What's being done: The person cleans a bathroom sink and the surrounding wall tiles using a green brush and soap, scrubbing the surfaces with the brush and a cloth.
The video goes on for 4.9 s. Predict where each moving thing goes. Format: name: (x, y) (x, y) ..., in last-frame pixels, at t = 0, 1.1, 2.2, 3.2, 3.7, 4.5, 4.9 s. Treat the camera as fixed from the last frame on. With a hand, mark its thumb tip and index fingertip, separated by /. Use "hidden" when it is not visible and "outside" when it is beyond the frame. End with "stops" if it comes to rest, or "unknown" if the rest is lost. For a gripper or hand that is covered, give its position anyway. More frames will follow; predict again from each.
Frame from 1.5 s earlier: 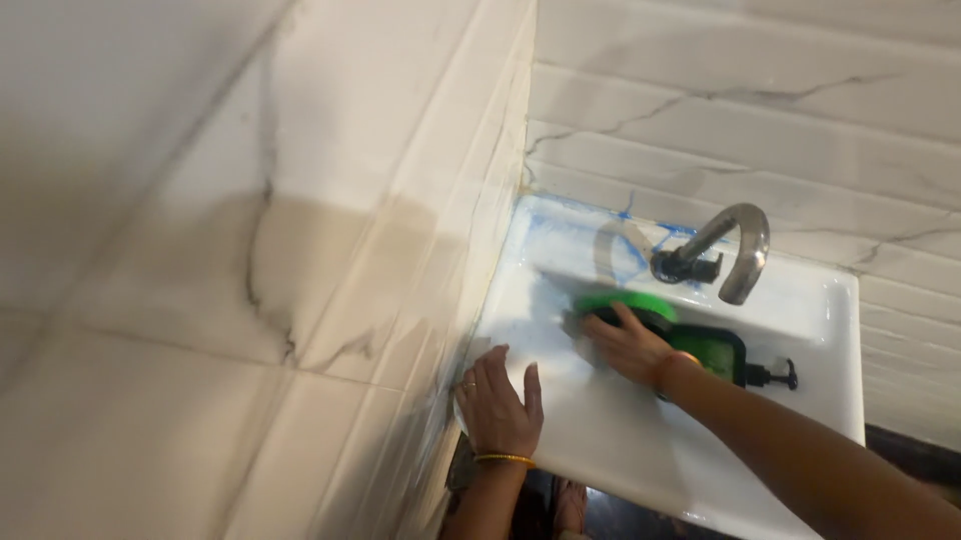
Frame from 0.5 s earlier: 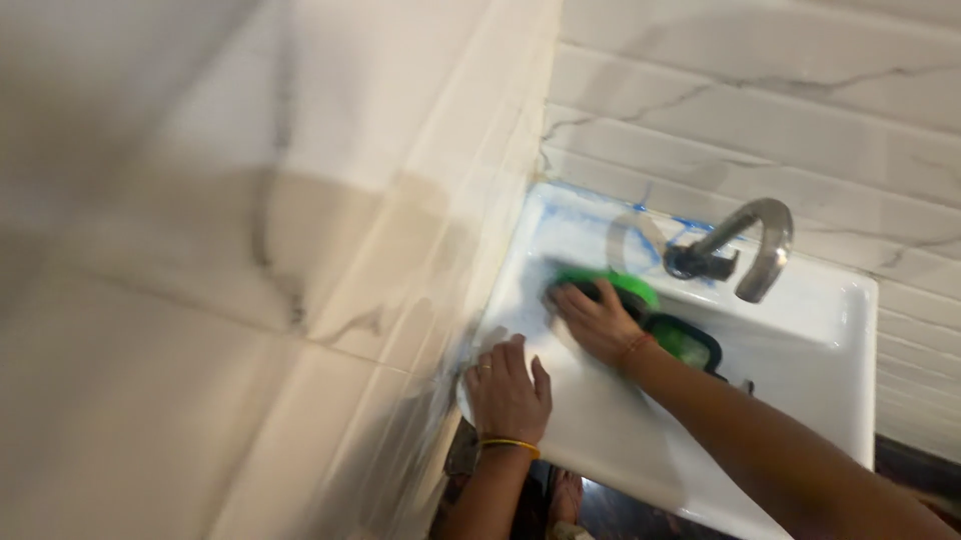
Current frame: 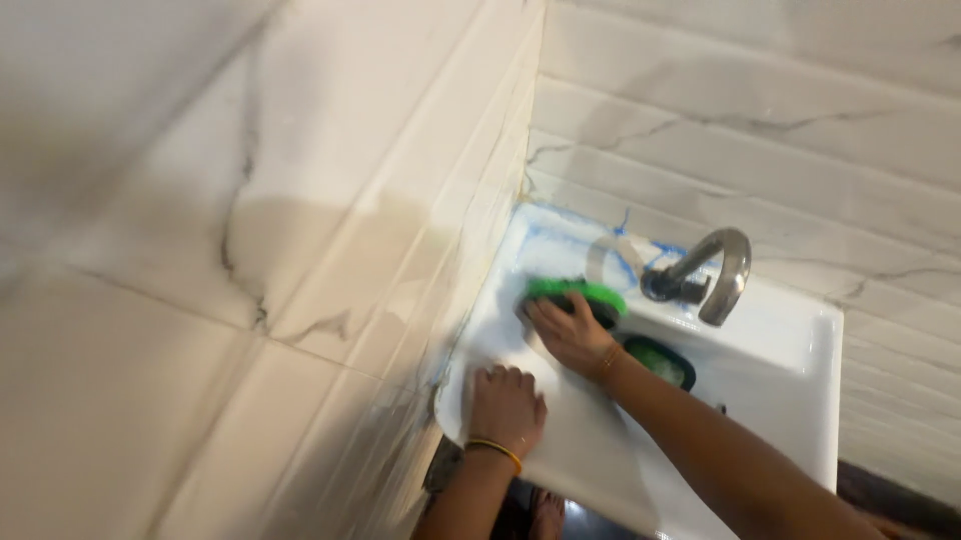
green-bristled scrub brush with black handle: (575, 301) (736, 357) (649, 343) (637, 254) (597, 240) (602, 261) (653, 326)
black and green soap pump bottle: (659, 366) (644, 373) (538, 366) (625, 380) stops
left hand: (544, 398)/(527, 386) (665, 427)/(624, 352) (564, 423)/(523, 340) (533, 378)/(554, 344) (618, 358)/(594, 317) (585, 308)/(577, 295) (590, 303)/(579, 292)
right hand: (557, 334)/(546, 316) (705, 383)/(684, 342) (636, 367)/(641, 332) (612, 279)/(606, 247) (574, 263)/(588, 234) (577, 281)/(600, 248) (625, 345)/(651, 311)

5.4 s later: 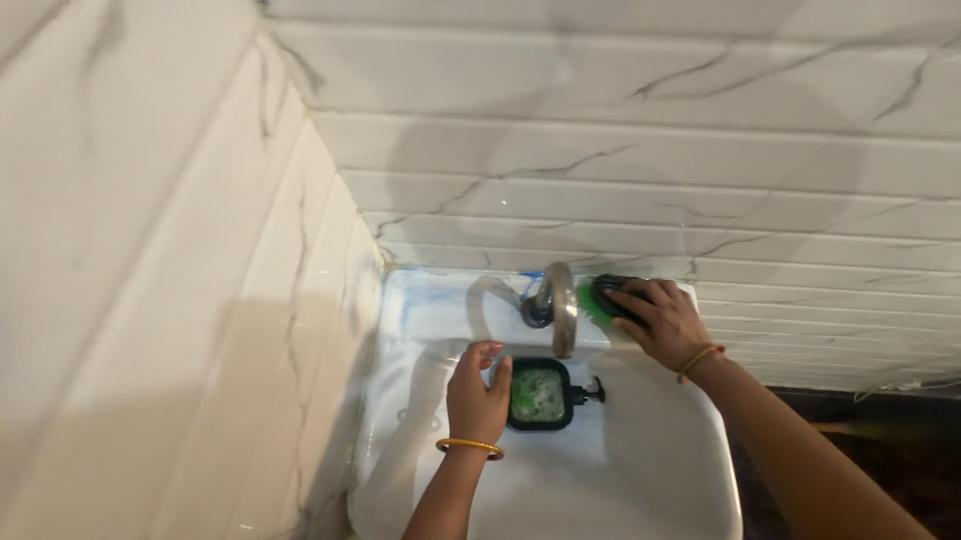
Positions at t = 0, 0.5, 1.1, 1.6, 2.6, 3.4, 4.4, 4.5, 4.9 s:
green-bristled scrub brush with black handle: (619, 300) (593, 347) (572, 340) (583, 300) (557, 327) (559, 266) (586, 331) (571, 332) (542, 272)
left hand: (510, 359)/(500, 348) (540, 353)/(525, 346) (520, 361)/(506, 352) (512, 367)/(503, 356) (483, 366)/(476, 350) (502, 342)/(501, 334) (521, 357)/(515, 340) (518, 352)/(514, 339) (521, 334)/(512, 317)
right hand: (616, 322)/(609, 291) (574, 375)/(563, 347) (552, 368)/(544, 354) (570, 325)/(591, 276) (521, 334)/(513, 299) (537, 257)/(550, 225) (581, 335)/(614, 308) (543, 349)/(591, 319) (544, 263)/(551, 242)

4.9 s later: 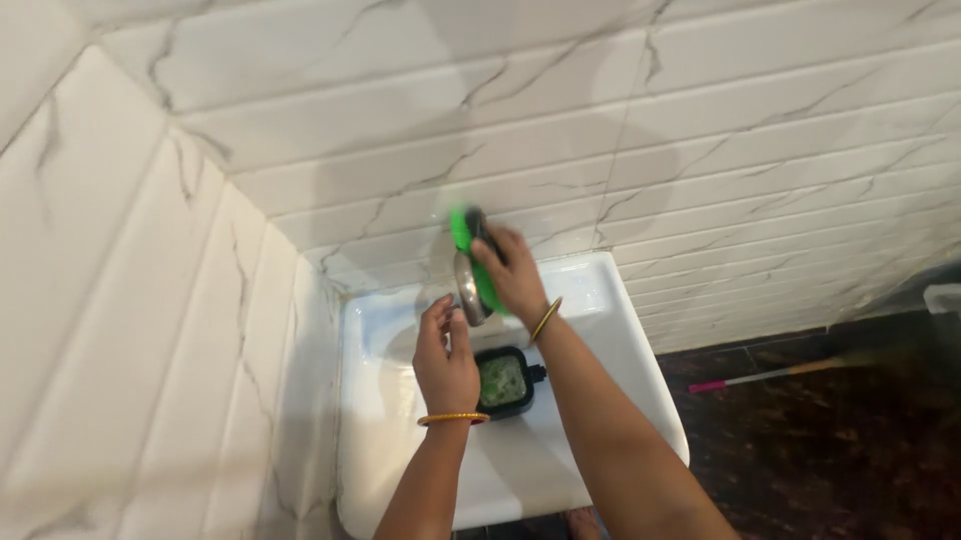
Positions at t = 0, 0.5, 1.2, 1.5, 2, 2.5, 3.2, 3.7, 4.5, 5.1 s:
green-bristled scrub brush with black handle: (478, 255) (504, 278) (485, 292) (485, 300) (497, 331) (486, 331) (440, 302) (455, 321) (472, 340) (497, 350)
dark green scouring pad: hidden hidden hidden hidden hidden hidden hidden hidden (468, 334) (493, 347)
left hand: (459, 314)/(452, 300) (428, 332)/(424, 322) (409, 359)/(400, 354) (417, 367)/(405, 358) (416, 373)/(405, 361) (435, 396)/(427, 373) (393, 431)/(392, 416) (394, 427)/(390, 414) (387, 440)/(383, 428) (419, 402)/(414, 392)
right hand: (475, 247)/(482, 227) (480, 319)/(509, 275) (468, 315)/(471, 293) (479, 328)/(476, 305) (484, 357)/(479, 320) (475, 350)/(472, 313) (417, 322)/(443, 302) (472, 327)/(494, 290) (508, 328)/(484, 288) (526, 306)/(491, 281)

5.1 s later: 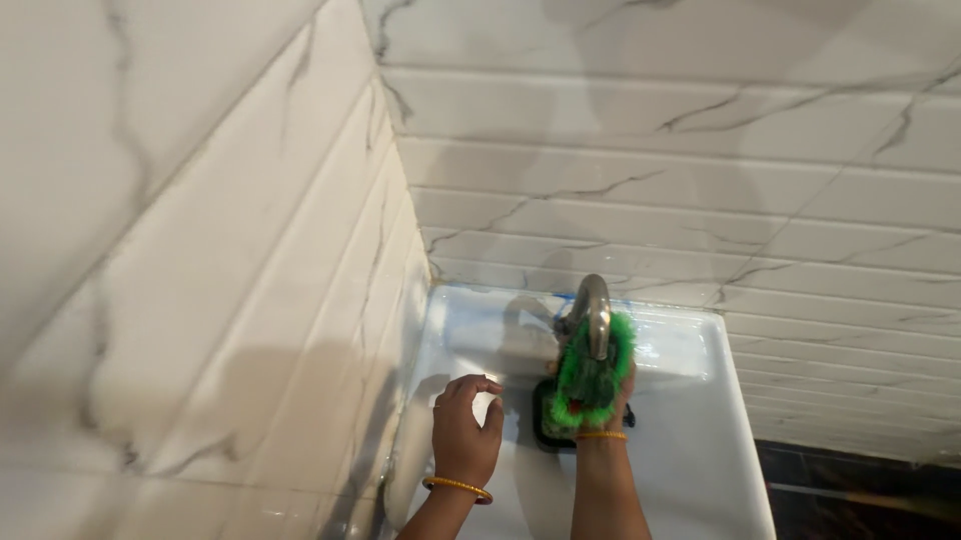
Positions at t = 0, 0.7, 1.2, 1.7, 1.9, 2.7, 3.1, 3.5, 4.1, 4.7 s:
green-bristled scrub brush with black handle: (592, 372) (611, 299) (640, 316) (646, 322) (685, 340) (661, 334) (598, 345) (532, 339) (569, 386) (629, 437)
dark green scouring pad: (587, 368) (600, 347) (608, 336) (617, 345) (647, 337) hidden hidden hidden (545, 368) (573, 384)
left hand: (498, 404)/(495, 393) (567, 337)/(564, 324) (556, 357)/(544, 349) (631, 371)/(613, 364) (644, 366)/(619, 351) (567, 388)/(558, 384) (552, 377)/(545, 375) (485, 375)/(483, 374) (556, 385)/(543, 381) (567, 379)/(570, 383)
right hand: (635, 334)/(600, 299) (601, 276)/(600, 268) (630, 315)/(623, 305) (648, 348)/(644, 309) (677, 338)/(673, 316) (639, 375)/(629, 337) (595, 384)/(577, 352) (531, 372)/(520, 335) (574, 379)/(575, 357) (622, 441)/(635, 417)

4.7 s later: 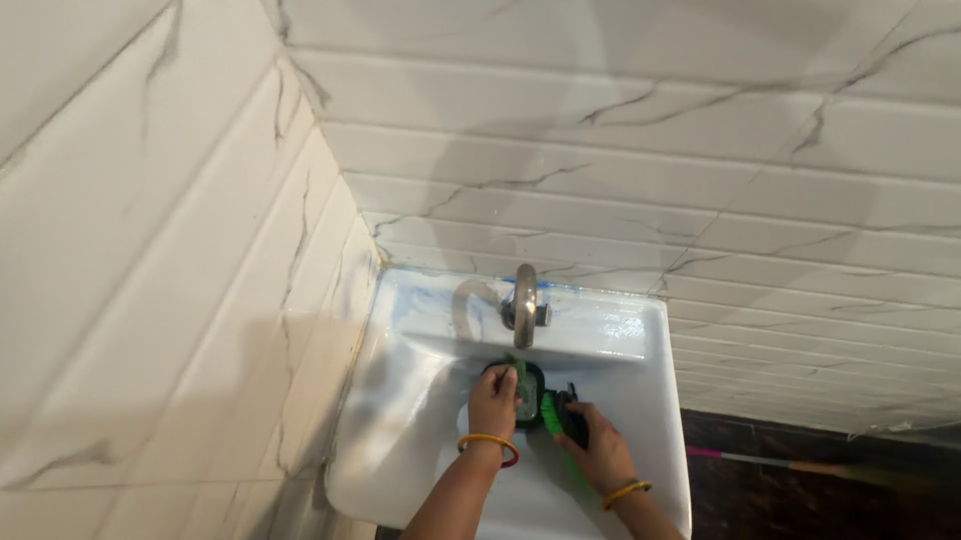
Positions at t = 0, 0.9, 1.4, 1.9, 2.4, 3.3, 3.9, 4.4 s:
dark green scouring pad: (520, 375) (485, 287) (527, 312) (560, 306) (555, 317) (482, 314) (511, 303) (628, 298)
left hand: (514, 370)/(517, 373) (522, 412)/(520, 402) (506, 398)/(501, 390) (515, 391)/(509, 385) (510, 392)/(508, 386) (487, 385)/(480, 372) (475, 393)/(471, 382) (475, 400)/(475, 374)
right hand: (563, 432)/(579, 408) (515, 284)/(496, 281) (539, 311)/(543, 321) (561, 367)/(556, 332) (521, 355)/(528, 332) (498, 349)/(479, 322) (518, 291)/(512, 296) (623, 322)/(604, 296)

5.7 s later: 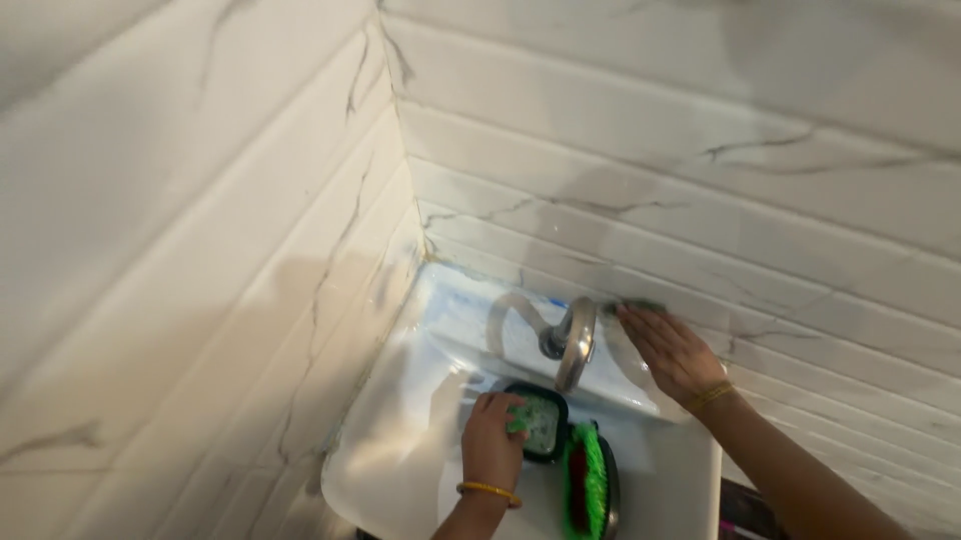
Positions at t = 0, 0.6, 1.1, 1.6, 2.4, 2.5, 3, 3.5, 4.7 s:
dark green scouring pad: (637, 309) (556, 302) (496, 297) (533, 304) (526, 292) (513, 286) (515, 278) (571, 272) (568, 243)
left hand: (520, 436)/(521, 405) (479, 400)/(463, 384) (356, 357)/(415, 316) (341, 348)/(395, 325) (411, 392)/(421, 388) (413, 401)/(421, 396) (403, 404)/(408, 398) (405, 408)/(410, 402) (410, 426)/(419, 422)
right hand: (643, 346)/(618, 315) (615, 371)/(610, 356) (467, 354)/(473, 326) (472, 311)/(525, 292) (507, 299)/(525, 287) (514, 294)/(528, 285) (513, 276)/(529, 276) (492, 272)/(524, 268) (521, 234)/(537, 242)

